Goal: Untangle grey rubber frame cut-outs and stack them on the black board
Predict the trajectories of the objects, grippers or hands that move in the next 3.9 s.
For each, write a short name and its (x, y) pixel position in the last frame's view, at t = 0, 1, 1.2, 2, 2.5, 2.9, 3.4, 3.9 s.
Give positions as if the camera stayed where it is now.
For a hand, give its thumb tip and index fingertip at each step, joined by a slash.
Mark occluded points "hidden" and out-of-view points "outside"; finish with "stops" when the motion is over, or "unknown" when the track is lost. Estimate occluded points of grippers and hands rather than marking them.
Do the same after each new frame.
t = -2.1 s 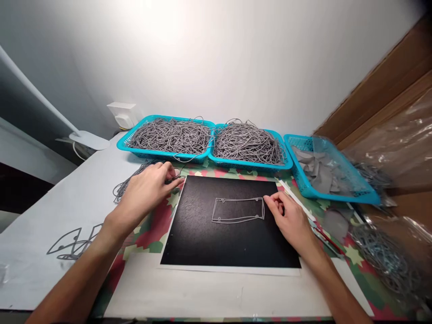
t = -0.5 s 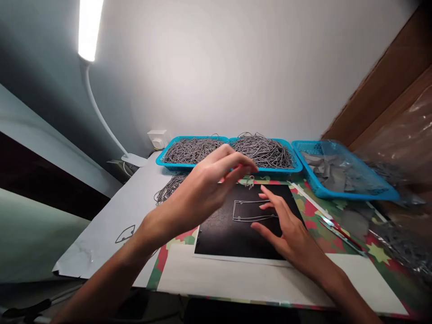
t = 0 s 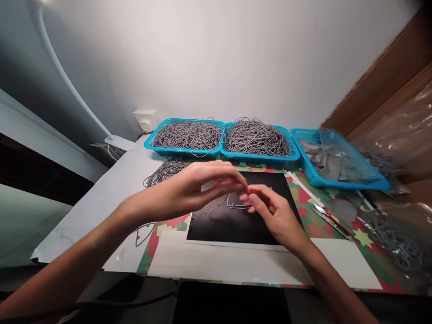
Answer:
grey rubber frame cut-out: (226, 205) (208, 226) (205, 233) (212, 233) (241, 232) (245, 232) (247, 228) (249, 218)
left hand: (237, 188)/(247, 197) (189, 222)/(192, 217) (191, 225)/(190, 220) (180, 245)/(187, 243) (209, 221)/(211, 220) (222, 211)/(222, 210) (219, 213)/(220, 214) (218, 204)/(221, 207)
right hand: (249, 193)/(239, 192) (232, 229)/(231, 217) (226, 228)/(224, 223) (236, 241)/(229, 241) (269, 234)/(265, 225) (266, 227)/(264, 228) (271, 219)/(270, 228) (273, 209)/(273, 219)

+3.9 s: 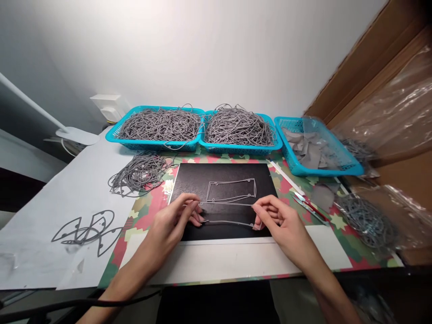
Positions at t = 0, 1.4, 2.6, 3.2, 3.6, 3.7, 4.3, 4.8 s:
left hand: (194, 202)/(199, 204) (206, 209)/(200, 216) (209, 208)/(199, 213) (209, 208)/(200, 213) stops
right hand: (253, 203)/(254, 213) (245, 201)/(252, 200) (248, 202)/(253, 209) (246, 208)/(251, 211) (247, 210)/(253, 212) (248, 208)/(253, 212) (245, 210)/(253, 210) (249, 205)/(253, 210)

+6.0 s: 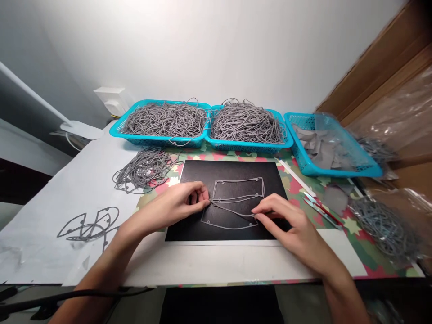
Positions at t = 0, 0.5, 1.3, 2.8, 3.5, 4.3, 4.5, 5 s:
grey rubber frame cut-out: (230, 217) (234, 213) (232, 214) (237, 190) stops
left hand: (214, 201)/(206, 206) (213, 200)/(207, 203) (212, 193)/(205, 207) (221, 187)/(213, 187) (222, 195)/(216, 200) (162, 168)/(161, 174) (163, 162)/(160, 168) (151, 154)/(154, 155)
right hand: (259, 215)/(253, 216) (260, 204)/(261, 199) (262, 203)/(262, 201) (259, 179)/(259, 182) (257, 193)/(258, 194) (260, 187)/(259, 191) stops

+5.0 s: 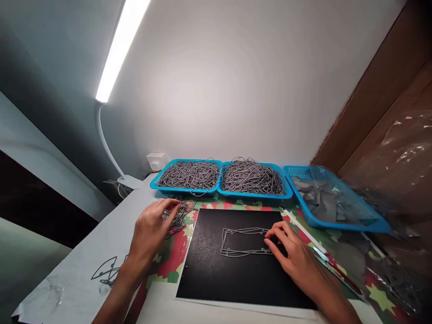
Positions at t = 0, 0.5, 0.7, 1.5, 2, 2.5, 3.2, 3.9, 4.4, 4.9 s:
grey rubber frame cut-out: (177, 219) (168, 194) (208, 226) (247, 270) (244, 277) (246, 277) (247, 276) (248, 240) stops
left hand: (180, 205)/(180, 205) (169, 175)/(171, 170) (206, 199)/(209, 197) (220, 256)/(225, 258) (221, 263)/(219, 269) (221, 257)/(219, 271) (225, 259)/(220, 271) (232, 229)/(225, 235) (233, 246)/(228, 248) (230, 248)/(226, 252)
right hand: (268, 238)/(267, 241) (268, 237)/(268, 241) (265, 242)/(258, 236) (269, 286)/(270, 283) (268, 266)/(272, 274) (269, 271)/(271, 279) (268, 275)/(270, 279) (266, 232)/(269, 237) (267, 228)/(271, 231) (266, 249)/(267, 252)

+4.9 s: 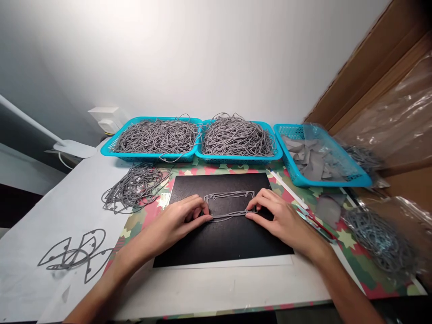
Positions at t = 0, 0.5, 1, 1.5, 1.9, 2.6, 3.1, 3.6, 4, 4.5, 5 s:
grey rubber frame cut-out: hidden hidden hidden hidden (122, 178) (97, 142) (229, 230) (225, 257) (223, 255) (222, 248) (220, 245)
left hand: (211, 216)/(207, 219) (216, 222)/(213, 218) (165, 187)/(161, 193) (162, 184)/(161, 192) (115, 148)/(120, 149) outside/(1, 44) (217, 216)/(225, 221) (179, 267)/(199, 264) (198, 241)/(199, 238) (199, 228)/(201, 228) (192, 224)/(196, 225)
right hand: (249, 213)/(251, 215) (250, 208)/(251, 211) (254, 202)/(252, 205) (255, 202)/(253, 207) (255, 203)/(254, 207) (254, 203)/(254, 207) (237, 251)/(229, 226) (259, 275)/(249, 252) (255, 247)/(261, 249) (251, 234)/(252, 234) (253, 230)/(252, 226)

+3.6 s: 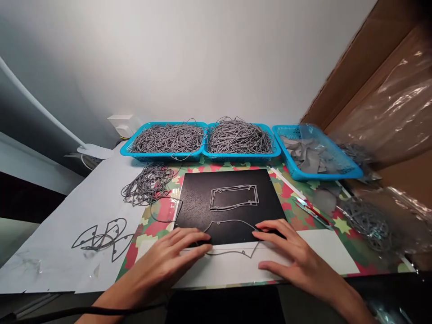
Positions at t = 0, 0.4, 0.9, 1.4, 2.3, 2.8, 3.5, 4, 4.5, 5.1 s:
grey rubber frame cut-out: (232, 238) (230, 239) (229, 232) (227, 230) (227, 233) (229, 230) (230, 231) (228, 231) (232, 228) (233, 228)
red-handled snips: (315, 212) (315, 212) (315, 212) (315, 212) (315, 212) (315, 212) (315, 212) (315, 212) (318, 213) (292, 228)
left hand: (192, 246)/(209, 245) (207, 226)/(208, 224) (208, 214)/(209, 216) (201, 211)/(204, 214) (203, 216)/(202, 220) (202, 217)/(207, 214) (203, 218)/(207, 219) (203, 219)/(206, 221) (222, 218)/(221, 225) (229, 217)/(224, 229)
right hand: (261, 254)/(252, 234) (257, 232)/(263, 234) (254, 220)/(255, 221) (256, 216)/(254, 214) (251, 221)/(256, 226) (252, 215)/(256, 220) (253, 217)/(257, 220) (254, 215)/(257, 219) (309, 212)/(314, 211) (294, 230)/(295, 225)

